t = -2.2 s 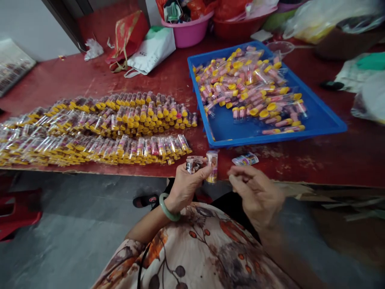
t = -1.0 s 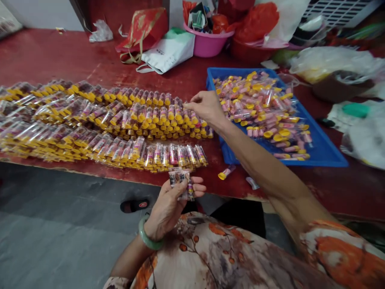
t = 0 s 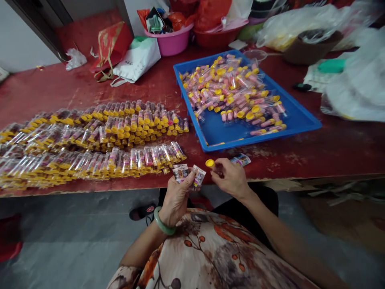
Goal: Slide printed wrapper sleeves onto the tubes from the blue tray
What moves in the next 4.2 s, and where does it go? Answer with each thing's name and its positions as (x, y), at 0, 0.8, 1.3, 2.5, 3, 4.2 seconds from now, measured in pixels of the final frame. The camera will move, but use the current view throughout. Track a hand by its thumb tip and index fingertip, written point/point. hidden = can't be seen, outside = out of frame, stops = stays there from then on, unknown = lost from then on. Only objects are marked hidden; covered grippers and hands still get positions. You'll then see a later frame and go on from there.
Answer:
bunch of printed wrapper sleeves: (185, 173) (202, 168) (206, 163) (208, 171) (209, 174) (203, 178)
pink tube with yellow cap: (215, 167) (235, 165) (250, 184) (227, 174) (229, 175) (217, 179)
left hand: (197, 172)/(196, 171) (215, 169)/(211, 167) (219, 160)/(215, 163) (228, 176)/(222, 174) (229, 180)/(225, 178) (221, 181)/(221, 185)
right hand: (213, 170)/(212, 166) (226, 169)/(229, 165) (240, 187)/(251, 181) (234, 189)/(238, 179) (236, 189)/(236, 184) (231, 186)/(229, 180)

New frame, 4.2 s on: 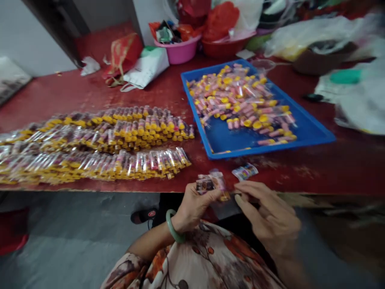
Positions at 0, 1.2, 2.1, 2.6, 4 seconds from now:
bunch of printed wrapper sleeves: (206, 185) (133, 205) (191, 182) (204, 170) (206, 175)
pink tube with yellow cap: (220, 186) (103, 164) hidden hidden hidden
pink tube with yellow cap: hidden hidden (246, 113) (237, 203) (251, 199)
left hand: (224, 189)/(224, 193) (131, 197)/(142, 193) (204, 182)/(203, 180) (218, 172)/(213, 169) (215, 171)/(212, 174)
right hand: (234, 194)/(233, 188) (90, 140)/(104, 144) (249, 117)/(245, 115) (222, 182)/(220, 183) (250, 204)/(261, 201)

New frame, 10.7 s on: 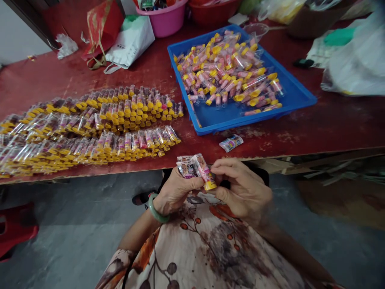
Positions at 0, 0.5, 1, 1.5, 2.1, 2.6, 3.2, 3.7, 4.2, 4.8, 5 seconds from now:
bunch of printed wrapper sleeves: (186, 167) (186, 169) (188, 167) (177, 168) (143, 167) (155, 162) (167, 153) (182, 147) (180, 146) (182, 150) (183, 150)
pink tube with yellow cap: (205, 173) (203, 171) (203, 168) (187, 166) (153, 97) hidden hidden hidden hidden hidden hidden
pink tube with yellow cap: hidden hidden hidden hidden hidden (200, 83) (222, 105) (206, 167) (220, 160) (213, 170) (213, 168)
left hand: (205, 180)/(203, 174) (206, 182)/(205, 178) (206, 177)/(207, 181) (192, 177)/(193, 179) (143, 159)/(157, 160) (160, 158)/(169, 159) (180, 152)/(177, 149) (195, 150)/(193, 149) (193, 146)/(188, 146) (196, 150)/(192, 150) (195, 151)/(193, 152)
right hand: (213, 184)/(211, 173) (215, 183)/(208, 176) (215, 183)/(207, 175) (191, 170)/(192, 152) (149, 96)/(152, 96) (204, 88)/(200, 89) (218, 106)/(215, 101) (198, 154)/(198, 159) (227, 164)/(226, 157) (213, 178)/(218, 169) (212, 177)/(217, 167)

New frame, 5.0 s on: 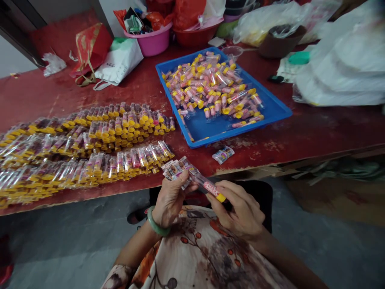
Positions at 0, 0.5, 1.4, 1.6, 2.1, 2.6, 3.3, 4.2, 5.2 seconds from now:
bunch of printed wrapper sleeves: (178, 169) (180, 170) (187, 177) (187, 177) (186, 177) (179, 182) (165, 193) (80, 211) (112, 188)
pink tube with yellow cap: (210, 187) (202, 182) (203, 180) (203, 181) (201, 179) (194, 183) (179, 194) (86, 155) (139, 111)
left hand: (190, 171)/(188, 171) (197, 176)/(194, 170) (206, 190)/(202, 179) (206, 190)/(202, 180) (202, 188)/(202, 181) (197, 193)/(198, 187) (184, 203)/(186, 196) (84, 204)/(106, 194) (115, 182)/(128, 182)
right hand: (210, 196)/(213, 188) (205, 198)/(202, 192) (213, 195)/(207, 187) (213, 195)/(206, 188) (211, 196)/(208, 184) (206, 196)/(198, 192) (197, 201)/(188, 193) (73, 155)/(77, 146) (124, 96)/(129, 97)

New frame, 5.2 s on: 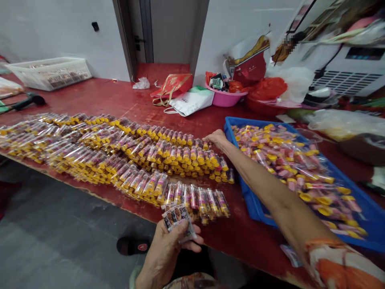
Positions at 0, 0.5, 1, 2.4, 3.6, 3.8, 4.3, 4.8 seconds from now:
bunch of printed wrapper sleeves: (179, 221) (201, 213) (237, 220) (254, 235) (263, 242) (262, 242) (260, 242) (258, 240)
pink tube with yellow cap: hidden hidden (297, 184) outside outside outside outside outside
left hand: (190, 219)/(195, 223) (224, 224)/(216, 225) (258, 228)/(245, 222) (279, 246)/(263, 232) (281, 248)/(267, 237) (283, 252)/(271, 244) (278, 249)/(268, 241) (277, 248)/(271, 242)
right hand: (202, 129)/(203, 130) (276, 153)/(278, 158) (292, 185)/(295, 179) outside outside outside outside outside

